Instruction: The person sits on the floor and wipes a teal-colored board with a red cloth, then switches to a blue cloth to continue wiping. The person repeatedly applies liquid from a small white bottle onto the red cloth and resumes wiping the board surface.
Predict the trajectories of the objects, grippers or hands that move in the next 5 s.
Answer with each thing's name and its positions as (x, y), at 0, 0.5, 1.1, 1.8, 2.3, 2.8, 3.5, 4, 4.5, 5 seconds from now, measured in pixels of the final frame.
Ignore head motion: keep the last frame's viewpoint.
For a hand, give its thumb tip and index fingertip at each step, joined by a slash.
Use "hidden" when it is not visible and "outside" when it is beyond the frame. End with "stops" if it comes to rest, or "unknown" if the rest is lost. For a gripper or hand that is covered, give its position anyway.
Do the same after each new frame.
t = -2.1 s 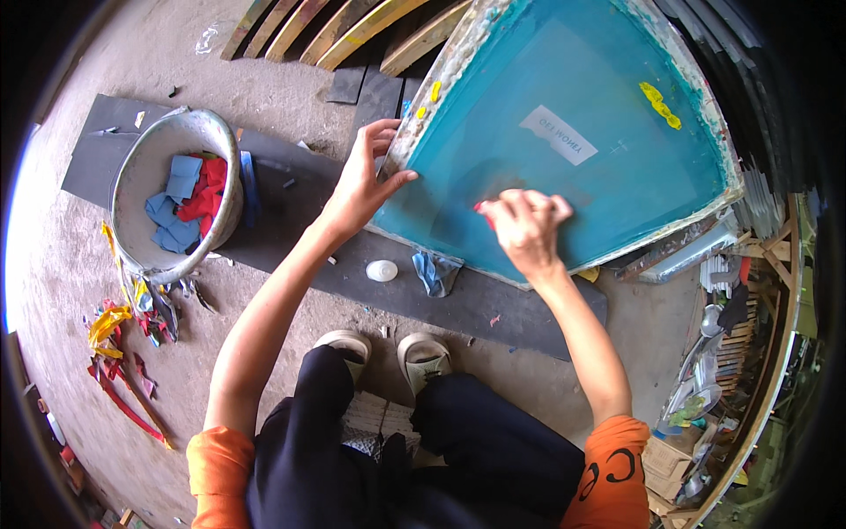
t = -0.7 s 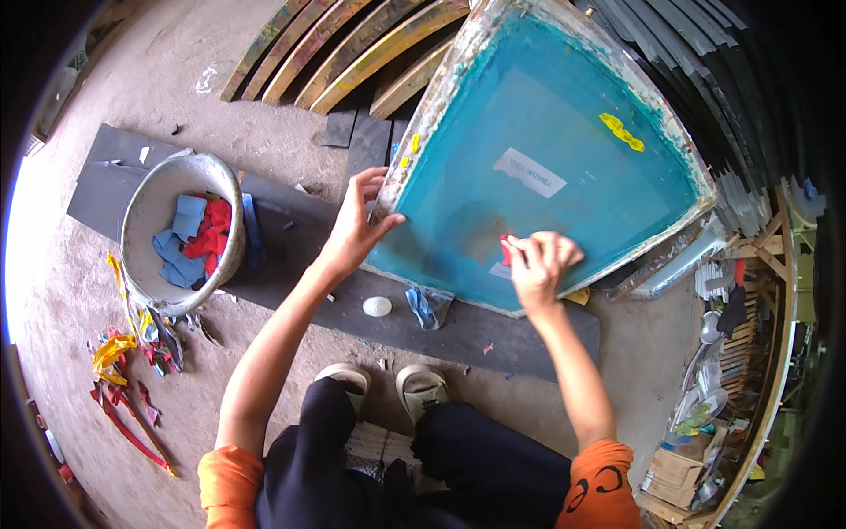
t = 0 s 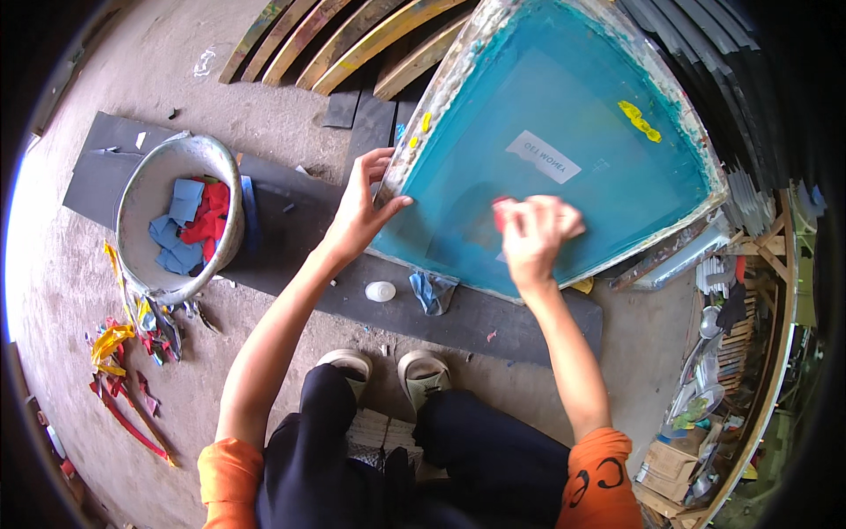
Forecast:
teal screen-printing frame: (546, 152) (548, 155) (546, 155) (546, 158) (547, 157) (545, 158) (537, 157) (534, 164) (529, 163) (538, 164)
small red cloth: (502, 214) (480, 245) (500, 269) (482, 305) stops
light blue cloth: (431, 291) (431, 291) (431, 291) (432, 281) (580, 197) (456, 233) (541, 168) (559, 200) (554, 210) (482, 244)
left hand: (410, 202)/(390, 151) (410, 202)/(390, 151) (407, 203)/(387, 153) (410, 203)/(388, 151) (411, 203)/(391, 152) (407, 202)/(386, 151) (401, 202)/(379, 153) (399, 201)/(374, 151) (396, 201)/(371, 150) (404, 203)/(381, 154)
right hand: (497, 215)/(503, 217) (477, 251)/(479, 247) (499, 263)/(509, 263) (442, 291)/(445, 285) (563, 210)/(569, 192) (452, 264)/(439, 229) (472, 191)/(524, 158) (481, 169)/(556, 173) (491, 205)/(531, 177) (451, 256)/(437, 233)

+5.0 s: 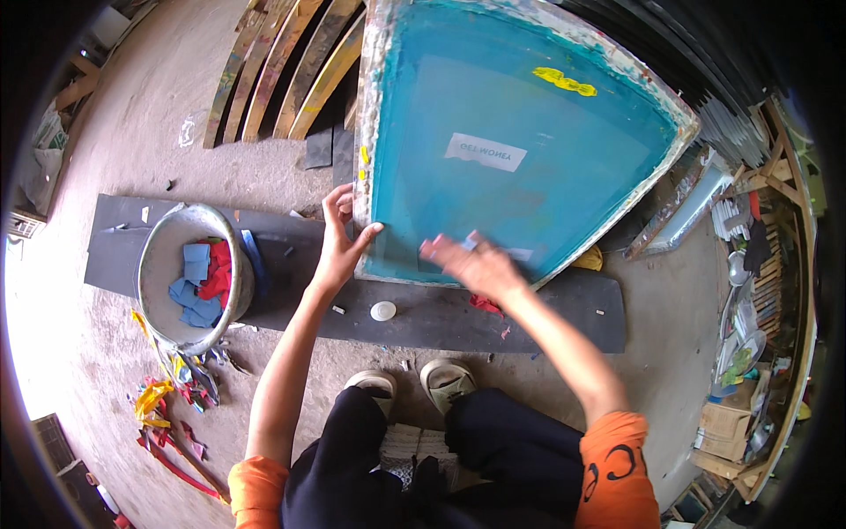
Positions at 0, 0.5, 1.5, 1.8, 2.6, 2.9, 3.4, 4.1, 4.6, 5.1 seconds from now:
light blue cloth: (463, 247) (413, 247) (471, 102) (406, 268) (563, 259) (664, 126) (646, 167) (570, 216) (667, 143) (557, 268)
left hand: (383, 226)/(350, 186) (369, 218)/(359, 184) (298, 235)/(311, 217) (294, 241)/(310, 223) (365, 227)/(351, 203) (376, 146)/(360, 131) (362, 133)/(367, 138) (348, 147)/(361, 131) (343, 145)/(351, 129) (337, 144)/(345, 128)
right hand: (446, 264)/(423, 246) (416, 259)/(390, 244) (431, 148)/(440, 89) (396, 286)/(372, 267) (577, 251)/(576, 259) (656, 103)/(692, 130) (644, 146)/(680, 163) (550, 194)/(598, 195) (678, 135)/(674, 132) (567, 265)/(562, 261)

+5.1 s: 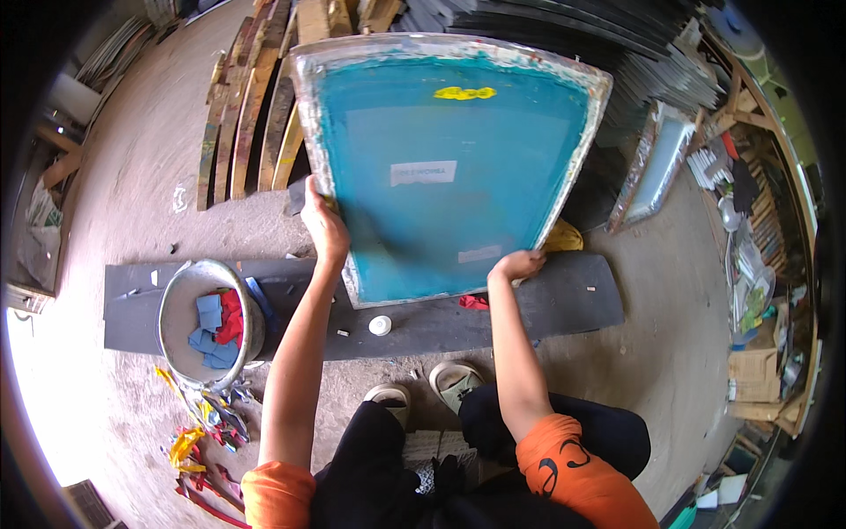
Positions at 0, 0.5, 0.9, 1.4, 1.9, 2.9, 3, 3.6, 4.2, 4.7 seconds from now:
teal screen-printing frame: (442, 175) (453, 168) (451, 166) (451, 166) (451, 166) (446, 181) (445, 182) (442, 155) (333, 172) (274, 162)
light blue cloth: (533, 257) (407, 254) (385, 113) (461, 294) (460, 326) (459, 344) stops
left hand: (310, 190)/(315, 175) (325, 239)/(344, 227) (275, 281)/(292, 264) (272, 301)/(290, 284) (309, 267)/(312, 259) (350, 162)/(319, 148) (346, 165)/(316, 150) (213, 191)/(191, 164) (153, 224)/(161, 209) (176, 250)/(196, 235)
right hand: (542, 251)/(538, 249) (406, 273)/(375, 270) (357, 132)/(363, 81) (474, 302)/(447, 301) (472, 320)/(456, 308) (565, 154)/(551, 153) (562, 157)/(551, 155) (678, 114)/(662, 93) outside outside

